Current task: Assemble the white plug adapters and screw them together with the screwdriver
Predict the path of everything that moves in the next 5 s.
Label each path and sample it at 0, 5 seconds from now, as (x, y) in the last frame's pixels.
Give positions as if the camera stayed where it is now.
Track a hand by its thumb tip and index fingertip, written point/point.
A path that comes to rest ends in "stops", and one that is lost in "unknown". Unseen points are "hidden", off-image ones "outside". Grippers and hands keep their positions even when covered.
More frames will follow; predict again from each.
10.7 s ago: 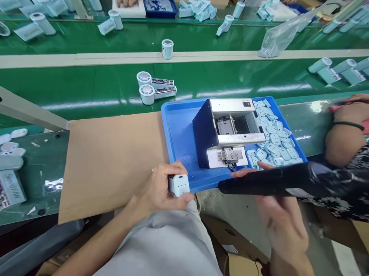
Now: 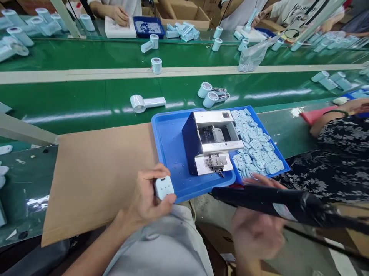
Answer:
pale blue end cap: (165, 188) (183, 186)
left hand: (175, 197)/(166, 180) (192, 197)/(185, 175)

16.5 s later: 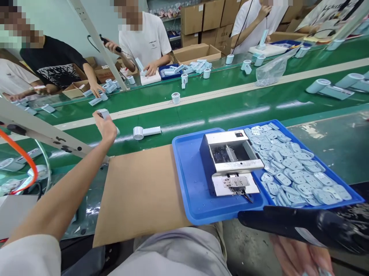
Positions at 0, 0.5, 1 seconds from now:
white adapter body: (107, 120) (178, 210) (183, 225)
pale blue end cap: hidden (200, 219) (199, 233)
left hand: (109, 108)/(103, 108) (194, 264)/(184, 209) outside/(199, 219)

